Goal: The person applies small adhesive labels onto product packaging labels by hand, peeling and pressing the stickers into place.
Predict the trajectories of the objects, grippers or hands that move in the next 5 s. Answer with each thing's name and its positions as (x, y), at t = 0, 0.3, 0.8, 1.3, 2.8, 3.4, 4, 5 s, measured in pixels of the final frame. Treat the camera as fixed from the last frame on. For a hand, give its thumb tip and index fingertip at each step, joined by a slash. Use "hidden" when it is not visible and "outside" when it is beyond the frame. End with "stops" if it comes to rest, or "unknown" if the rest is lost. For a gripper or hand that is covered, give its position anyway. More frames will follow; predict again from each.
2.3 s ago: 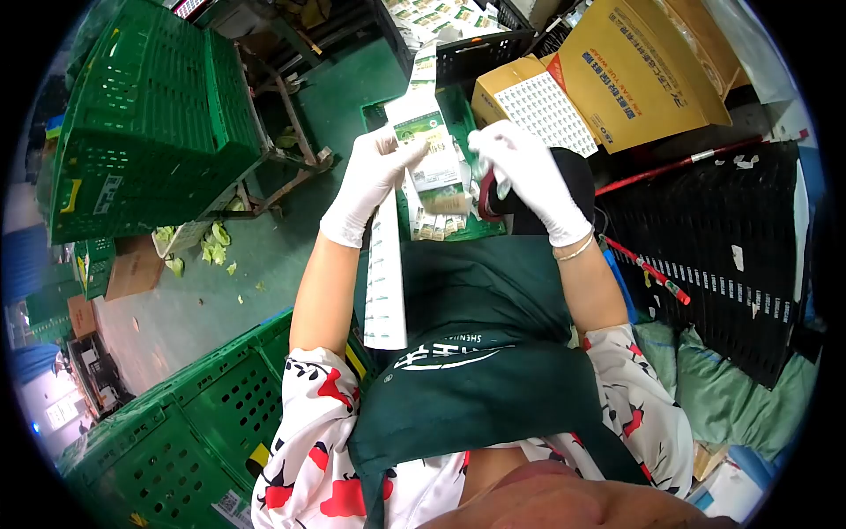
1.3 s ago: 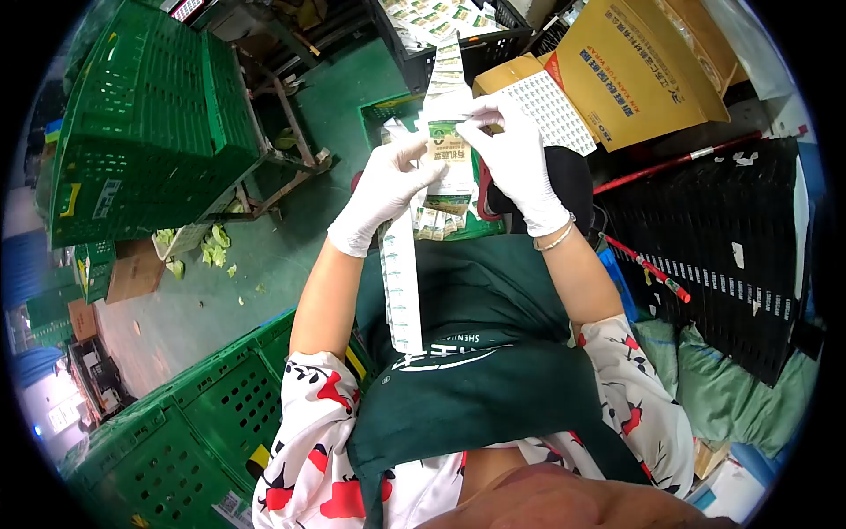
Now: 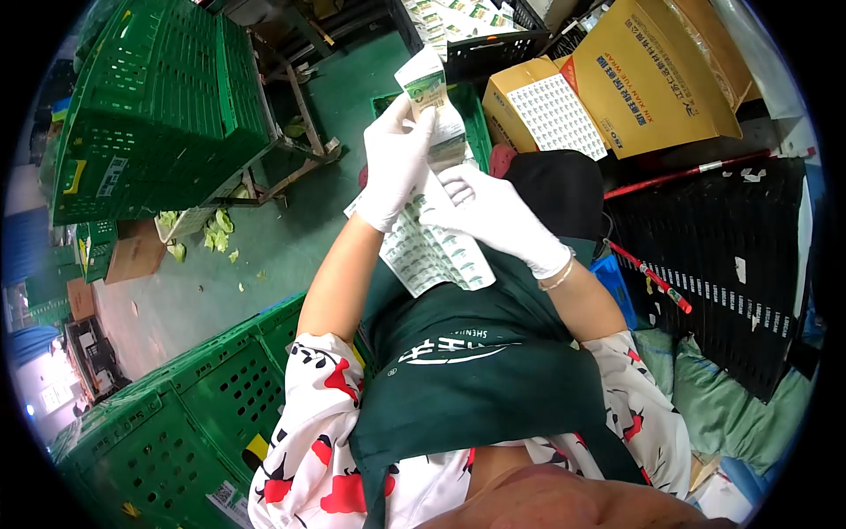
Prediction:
long strip of green and white product labels: (431, 101) (420, 91) (432, 85) (426, 89) (445, 134) (388, 106) (347, 97) (337, 90)
white sheet of small green stickers: (431, 243) (442, 224) (438, 234) (438, 227) (399, 249) (418, 216) (436, 186) (442, 196)
left hand: (432, 110)/(430, 96) (409, 99)/(414, 89) (427, 104)/(424, 88) (416, 103)/(421, 93) (445, 138)/(453, 131) (378, 100)/(382, 93) (332, 100)/(342, 96) (320, 95)/(318, 78)
right hand: (440, 202)/(442, 185) (441, 191)/(442, 187) (441, 160)/(441, 136) (456, 151)/(456, 134) (492, 139)/(481, 123) (473, 173)/(481, 151) (500, 176)/(495, 171) (494, 174)/(490, 165)

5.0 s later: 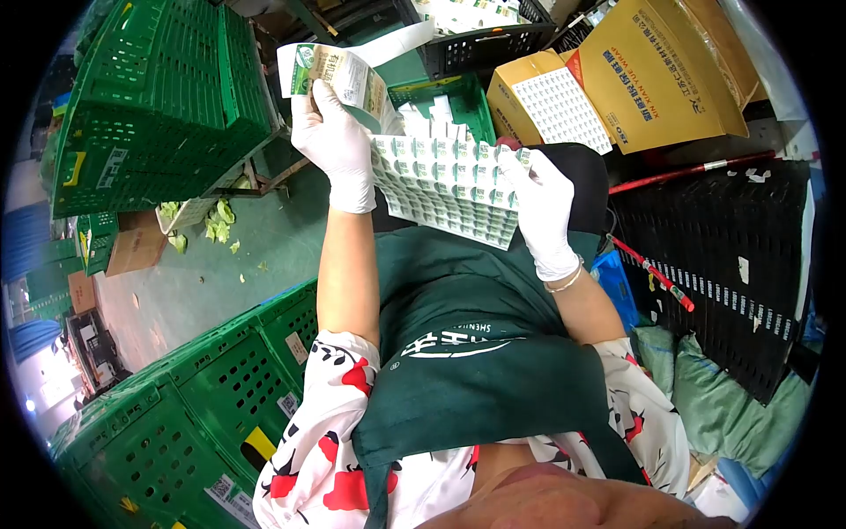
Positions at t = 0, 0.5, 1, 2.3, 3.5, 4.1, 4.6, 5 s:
long strip of green and white product labels: (341, 77) (367, 64) (368, 69) (464, 128) (444, 124) (460, 132) stops
white sheet of small green stickers: (447, 185) (445, 182) (438, 184) (407, 266) (392, 258) (388, 266) (414, 263) (412, 265)
left hand: (323, 81)/(321, 65) (353, 69)/(348, 55) (349, 71)/(346, 58) (470, 139)/(473, 124) (440, 120)/(448, 109) (450, 139)/(459, 124) (464, 142)/(468, 121) (452, 137)/(460, 119)
right hand: (500, 164)/(497, 155) (493, 162)/(475, 127) (500, 184)/(480, 160) (485, 126)/(489, 123) (477, 153)/(481, 142) (474, 131)/(480, 121) (498, 117)/(499, 85) (500, 121)/(526, 91)

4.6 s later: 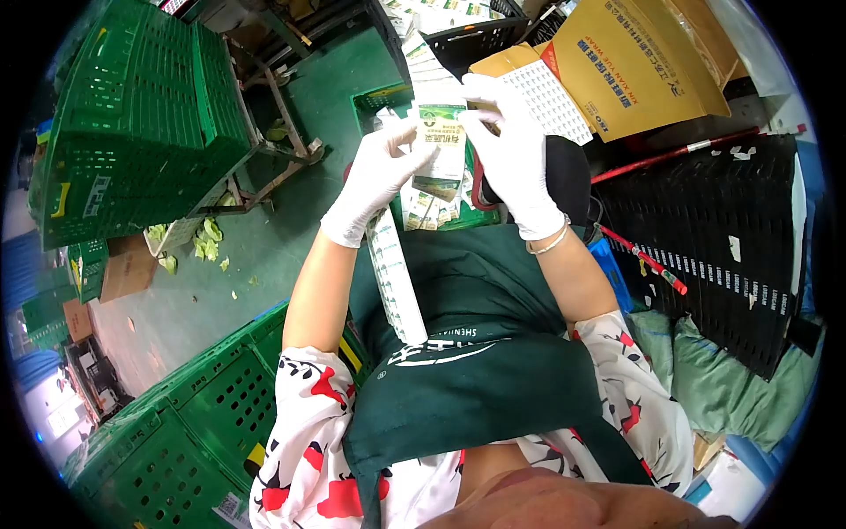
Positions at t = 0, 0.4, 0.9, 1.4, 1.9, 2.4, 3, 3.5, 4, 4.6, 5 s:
long strip of green and white product labels: (440, 135) (435, 135) (376, 89) (383, 80) (388, 84) (405, 108) (390, 98) (431, 153) (444, 137) (436, 132) (428, 135)
white sheet of small green stickers: (395, 272) (394, 275) (417, 206) (421, 202) (415, 215) (378, 247) (395, 233) (355, 254) (396, 268) (401, 265) (393, 265)
left hand: (436, 147)/(440, 125) (423, 143)/(431, 123) (365, 96)/(359, 81) (371, 94)/(353, 74) (379, 94)/(364, 78) (398, 114)/(389, 86) (382, 107)/(374, 86) (413, 141)/(426, 141) (433, 147)/(440, 136) (437, 148)/(442, 139) (421, 136)/(428, 131)
right hand: (468, 119)/(466, 87) (472, 122)/(497, 90) (442, 207)/(446, 202) (442, 170)/(444, 132) (436, 199)/(417, 180) (470, 140)/(459, 151) (459, 215)/(454, 151) (452, 182)/(458, 204) (457, 137)/(465, 134) (460, 132)/(465, 116) (446, 173)/(446, 163)

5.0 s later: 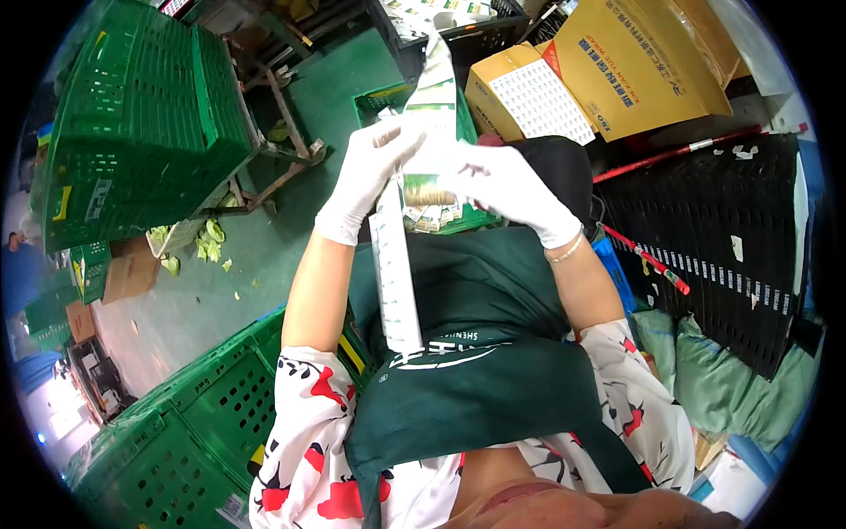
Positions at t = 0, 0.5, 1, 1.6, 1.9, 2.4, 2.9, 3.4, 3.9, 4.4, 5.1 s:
long strip of green and white product labels: (430, 138) (443, 135) (434, 139) (425, 126) (419, 105) (421, 106) (434, 140) (445, 138) (430, 137) (416, 122) (345, 81)
white sheet of small green stickers: (395, 267) (403, 271) (391, 260) (413, 251) (435, 226) (435, 225) (390, 252) (413, 262) (397, 259) (404, 251) (420, 191)
left hand: (422, 138)/(429, 133) (436, 152)/(441, 140) (426, 138)/(433, 129) (419, 128)/(421, 120) (395, 105)/(408, 106) (401, 106)/(404, 100) (416, 119)/(431, 116) (442, 151)/(447, 137) (427, 137)/(438, 131) (409, 134)/(415, 126) (334, 96)/(341, 83)
right hand: (448, 175)/(448, 165) (456, 134)/(470, 114) (475, 155)/(473, 141) (459, 153)/(470, 131) (423, 186)/(426, 174) (448, 155)/(450, 146) (453, 140)/(472, 76) (462, 135)/(483, 92) (473, 151)/(467, 124) (462, 130)/(487, 126) (477, 200)/(473, 186)

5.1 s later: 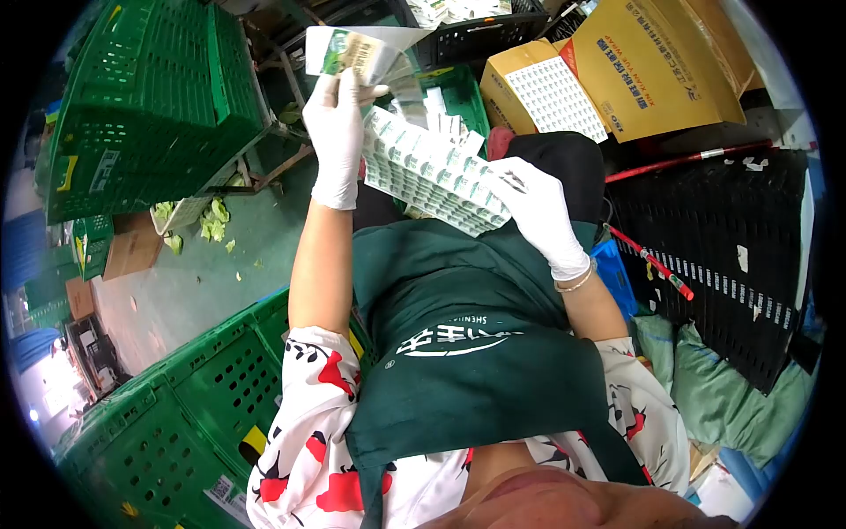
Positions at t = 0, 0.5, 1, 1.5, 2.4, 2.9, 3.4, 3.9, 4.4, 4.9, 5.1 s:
long strip of green and white product labels: (365, 58) (345, 65) (330, 66) (356, 58) (461, 129) (458, 118) (437, 117) (454, 118) (453, 115) (448, 120) (452, 112)
white sheet of small green stickers: (434, 172) (444, 162) (442, 157) (439, 159) (359, 262) (416, 254) (390, 240) (410, 251) (409, 251) (400, 245) (403, 248)
left hand: (352, 72)/(360, 60) (329, 74)/(327, 59) (310, 79)/(313, 65) (331, 66)/(325, 50) (451, 145)/(458, 124) (463, 134)/(466, 118) (434, 108)/(441, 105) (458, 136)/(461, 121) (458, 129)/(461, 110) (442, 114)/(449, 105) (451, 125)/(455, 110)
right hand: (491, 185)/(488, 171) (513, 161)/(508, 159) (505, 164)/(504, 145) (494, 158)/(475, 133) (474, 134)/(485, 161) (488, 121)/(486, 119) (472, 145)/(473, 153) (478, 105)/(493, 95) (482, 113)/(489, 91) (473, 139)/(471, 137) (494, 118)/(496, 94)

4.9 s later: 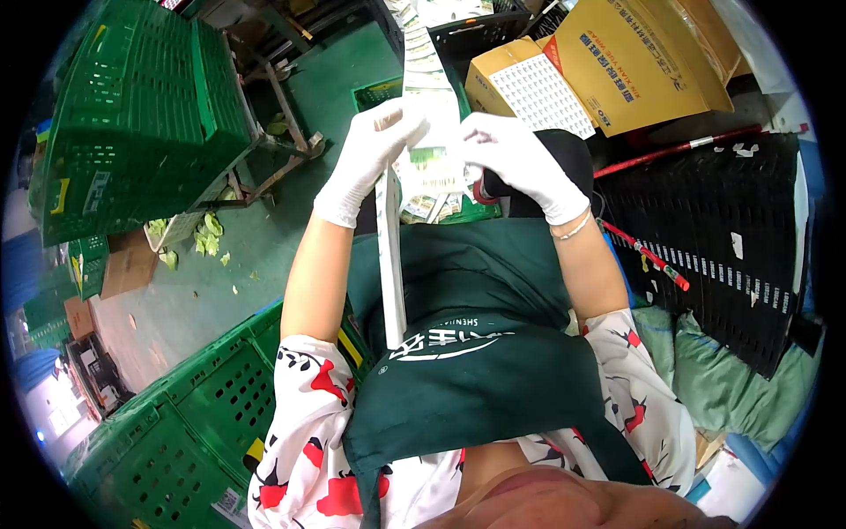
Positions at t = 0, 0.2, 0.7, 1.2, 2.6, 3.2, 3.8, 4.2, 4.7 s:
long strip of green and white product labels: (431, 127) (435, 119) (426, 113) (445, 122) (386, 77) (417, 115) (438, 122) stops
white sheet of small green stickers: (390, 254) (392, 257) (392, 252) (413, 248) (426, 202) (360, 247) (389, 251) (379, 259) (397, 256)
left hand: (425, 121)/(431, 112) (434, 132)/(437, 116) (425, 127)/(432, 110) (444, 140)/(449, 118) (380, 84)/(374, 73) (407, 121)/(415, 105) (433, 133)/(437, 117) (435, 145)/(441, 125) (442, 141)/(447, 127)
right hand: (456, 145)/(455, 143) (477, 122)/(478, 98) (473, 114)/(499, 77) (467, 107)/(463, 77) (444, 171)/(430, 143) (496, 116)/(477, 134) (491, 112)/(482, 126) (457, 123)/(467, 122) (458, 123)/(466, 105)

